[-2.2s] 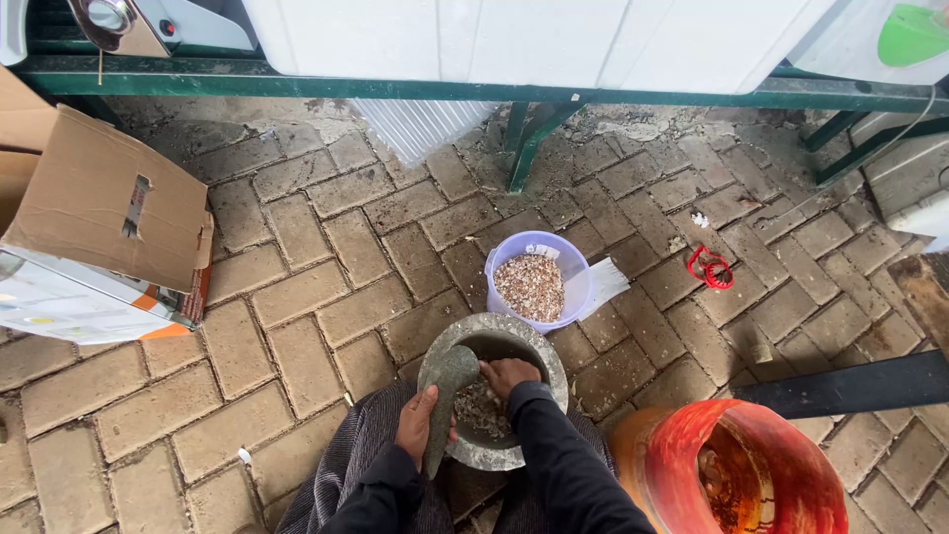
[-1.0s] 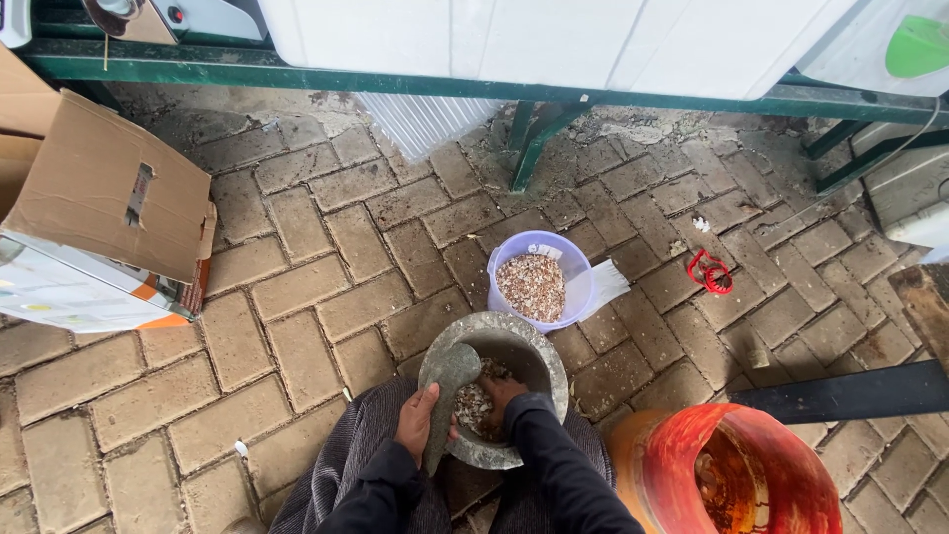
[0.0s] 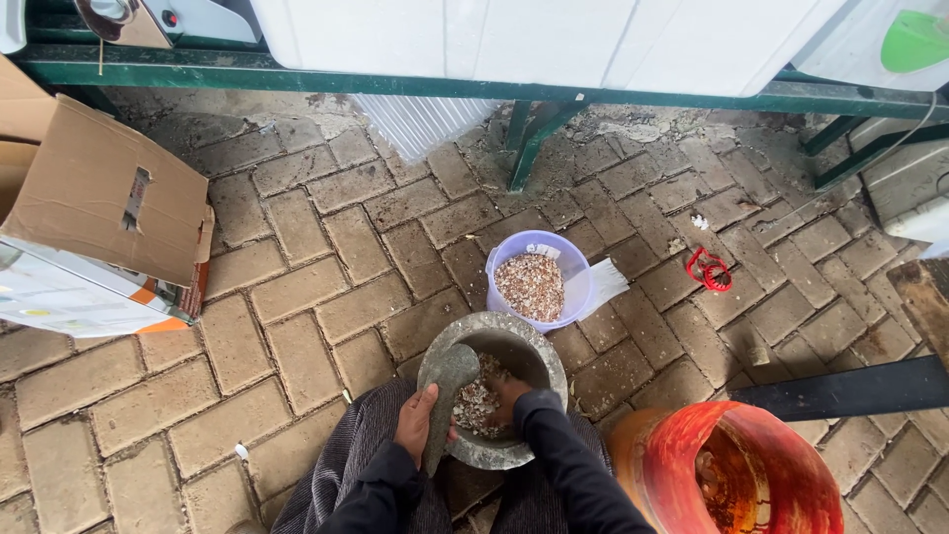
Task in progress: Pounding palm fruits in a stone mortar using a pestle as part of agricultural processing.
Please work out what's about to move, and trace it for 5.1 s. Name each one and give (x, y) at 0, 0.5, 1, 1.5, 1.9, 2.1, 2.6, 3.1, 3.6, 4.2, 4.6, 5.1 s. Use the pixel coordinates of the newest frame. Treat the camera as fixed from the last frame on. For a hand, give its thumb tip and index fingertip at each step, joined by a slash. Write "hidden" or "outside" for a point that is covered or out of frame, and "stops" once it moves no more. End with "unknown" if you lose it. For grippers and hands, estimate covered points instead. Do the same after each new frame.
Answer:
handful of crushed shell pieces: (477, 403) (476, 405) (480, 394) (483, 403) (477, 393) (480, 404) (477, 396) (492, 371) (526, 344) (526, 292) stops
left hand: (431, 386)/(446, 401) (430, 385)/(445, 400) (430, 386)/(446, 399) (429, 383)/(446, 398) (432, 385)/(447, 399) (430, 385)/(445, 399) (430, 385)/(446, 397) (432, 385)/(447, 400) (425, 391)/(443, 406) (425, 403)/(436, 412) (423, 405)/(437, 415) (426, 398)/(443, 410)
right hand: (485, 427)/(486, 382) (477, 381)/(489, 394) (474, 421)/(471, 386) (476, 384)/(480, 363) (474, 416)/(467, 406) (492, 391)/(485, 370) (460, 428)/(462, 388) (485, 380)/(479, 362) (528, 328)/(518, 319) (554, 268)/(553, 264) (510, 322)/(507, 326) (453, 424)/(456, 418)

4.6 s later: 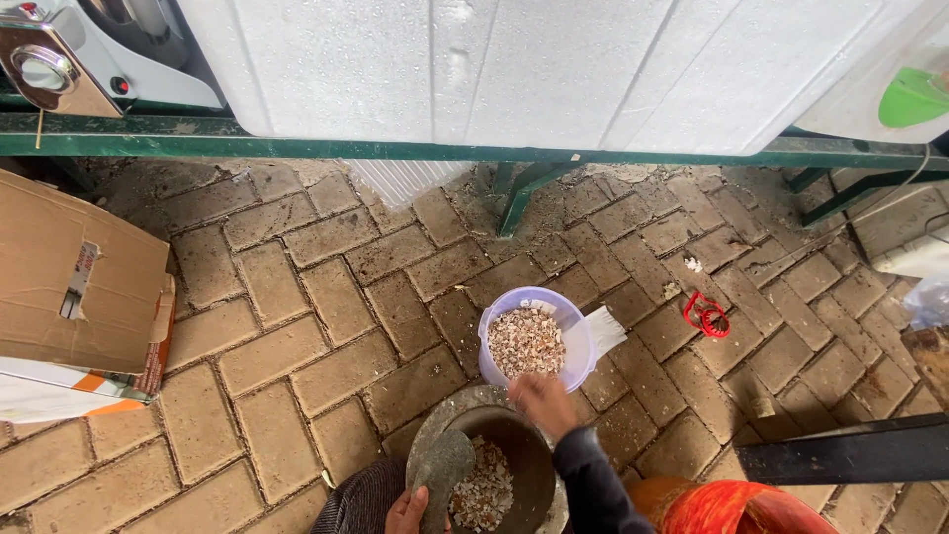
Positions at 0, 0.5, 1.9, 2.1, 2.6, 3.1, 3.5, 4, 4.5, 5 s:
handful of crushed shell pieces: (526, 343) (526, 343) (501, 459) (536, 406) (537, 344) (529, 352) (529, 352) (529, 352) (483, 512) (538, 351)
right hand: (514, 388)/(511, 391) (455, 501)/(457, 492) (505, 433)/(500, 426) (543, 375)/(518, 386) (553, 326)/(545, 316) (481, 456)/(485, 453) (470, 498)/(469, 491) (460, 522)/(467, 515) (466, 502)/(465, 507) (546, 329)/(547, 333)

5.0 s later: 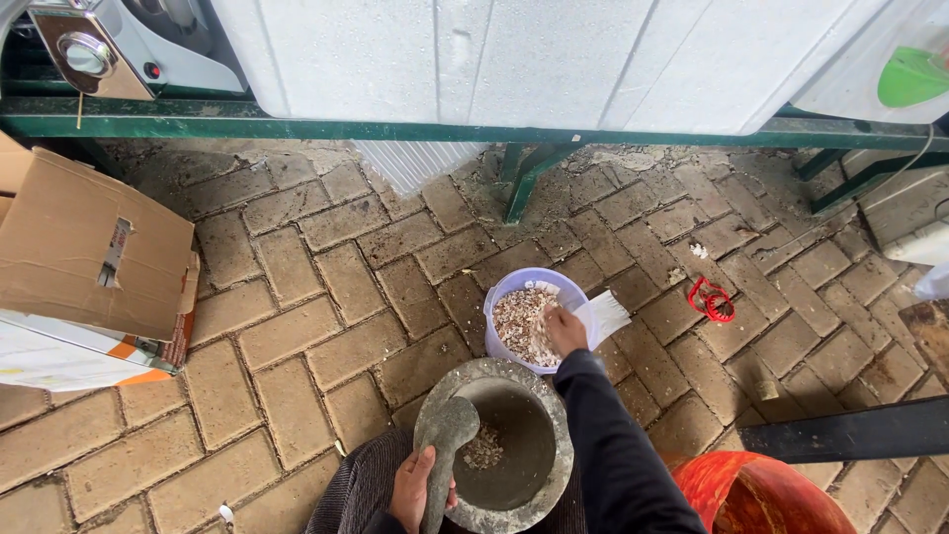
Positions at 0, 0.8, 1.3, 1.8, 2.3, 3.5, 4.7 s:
grey stone pestle: (446, 448) (445, 448) (446, 452) (444, 448) (442, 443) (412, 440) (437, 416)
orange and red plastic container: (753, 500) (753, 500) (753, 500) (753, 500) (753, 500) (753, 500) (637, 392)
left hand: (428, 444)/(446, 457) (427, 444)/(444, 457) (428, 447)/(447, 458) (426, 442)/(444, 457) (425, 436)/(439, 453) (394, 435)/(413, 458) (461, 434)/(438, 413)
right hand: (547, 306)/(549, 312) (478, 431)/(493, 436) (461, 490)/(466, 492) (491, 422)/(491, 435) (554, 291)/(563, 294) (689, 482)/(690, 468) (777, 410)/(779, 376)

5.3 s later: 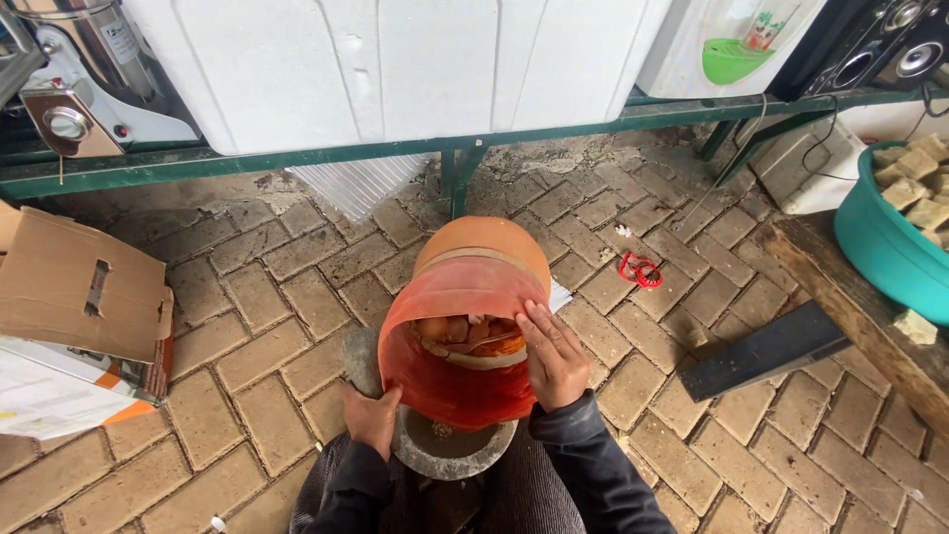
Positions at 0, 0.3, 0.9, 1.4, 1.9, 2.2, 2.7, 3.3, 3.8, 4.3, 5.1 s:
grey stone pestle: (363, 368) (357, 377) (359, 405) (364, 405) (365, 400) (362, 398) (374, 390) (348, 387) (354, 386) (349, 368) (348, 369)
orange and red plastic container: (469, 322) (460, 319) (447, 324) (452, 327) (456, 322) (445, 316) (478, 326) (444, 327) (444, 328) (443, 312) (444, 316)
white plastic spoon: (477, 346) hidden hidden hidden (423, 386) (540, 380) (535, 390) (531, 398) (531, 397) (532, 387) (526, 409)
left hand: (397, 386)/(367, 386) (389, 393)/(348, 390) (394, 416)/(355, 419) (403, 418)/(368, 423) (404, 414)/(368, 420) (401, 409)/(358, 415) (408, 400)/(367, 404) (383, 404)/(339, 404) (387, 403)/(353, 404) (393, 388)/(350, 382) (389, 389)/(352, 383)
right hand: (529, 331)/(522, 313) (462, 398)/(451, 381) (456, 353)/(456, 339) (452, 359)/(452, 342) (448, 393)/(434, 379) (510, 392)/(546, 361) (524, 416)/(514, 417) (503, 399)/(507, 384) (503, 394)/(509, 373) (502, 382)/(514, 358) (511, 390)/(532, 356)

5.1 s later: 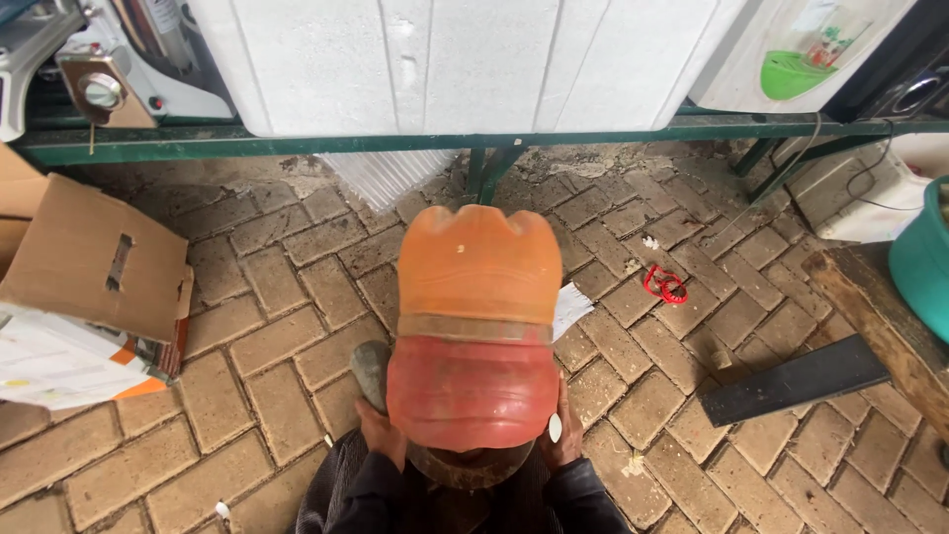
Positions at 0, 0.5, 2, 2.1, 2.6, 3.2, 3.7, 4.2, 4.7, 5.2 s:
grey stone pestle: (371, 374) (369, 373) (360, 390) (361, 391) (366, 392) (367, 395) (364, 393) (364, 389) (355, 366) (349, 364)
orange and red plastic container: (476, 328) (467, 329) (462, 325) (464, 327) (469, 329) (472, 335) (468, 332) (460, 321) (463, 331) (442, 299)
white plastic spoon: (555, 429) (549, 422) (489, 436) (480, 435) (465, 444) (445, 455) (594, 449) (550, 411) (564, 384) (555, 358)
left hand: (412, 397)/(374, 388) (390, 390)/(376, 375) (414, 405)/(377, 380) (414, 411)/(378, 382) (415, 409)/(381, 382) (407, 426)/(400, 390) (418, 411)/(380, 382) (399, 416)/(381, 386) (411, 398)/(380, 367) (400, 395)/(371, 366)
right hand: (538, 407)/(564, 374) (534, 401)/(561, 366) (508, 472)/(507, 444) (532, 456)/(516, 416) (506, 442)/(509, 440) (446, 440)/(443, 406) (577, 480)/(577, 475) (558, 383)/(547, 372) (559, 392)/(543, 374) (549, 355)/(537, 344)

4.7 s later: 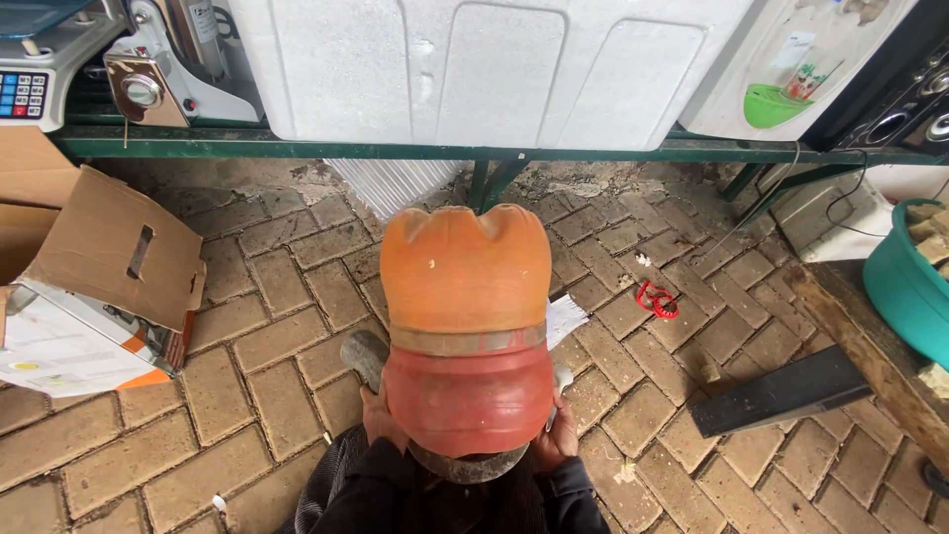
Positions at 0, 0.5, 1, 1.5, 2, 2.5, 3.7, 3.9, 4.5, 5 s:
grey stone pestle: (365, 360) (359, 360) (375, 371) (413, 362) (452, 392) (448, 399) (441, 408) (448, 411) (495, 412) (471, 405)
orange and red plastic container: (467, 332) (449, 301) (455, 290) (500, 287) (694, 363) (697, 451) stops
white plastic spoon: (560, 386) (552, 359) (553, 243) (594, 277) (819, 321) (804, 465) (689, 439) hidden hidden hidden
left hand: (416, 393)/(388, 364) (405, 392)/(379, 363) (408, 365)/(397, 350) (451, 364)/(431, 345) (477, 406)/(461, 364) (469, 413)/(456, 370) (459, 445)/(457, 396) (465, 445)/(450, 391) (504, 481)/(497, 430) (460, 449)/(430, 399)
right hand: (555, 392)/(541, 376) (548, 355)/(536, 345) (532, 271)/(522, 274) (594, 294)/(603, 284) (808, 362)/(807, 375) (786, 494)/(802, 509) (705, 452)/(713, 445) (696, 449)/(704, 440) (503, 437)/(511, 404) (471, 426)/(470, 387)

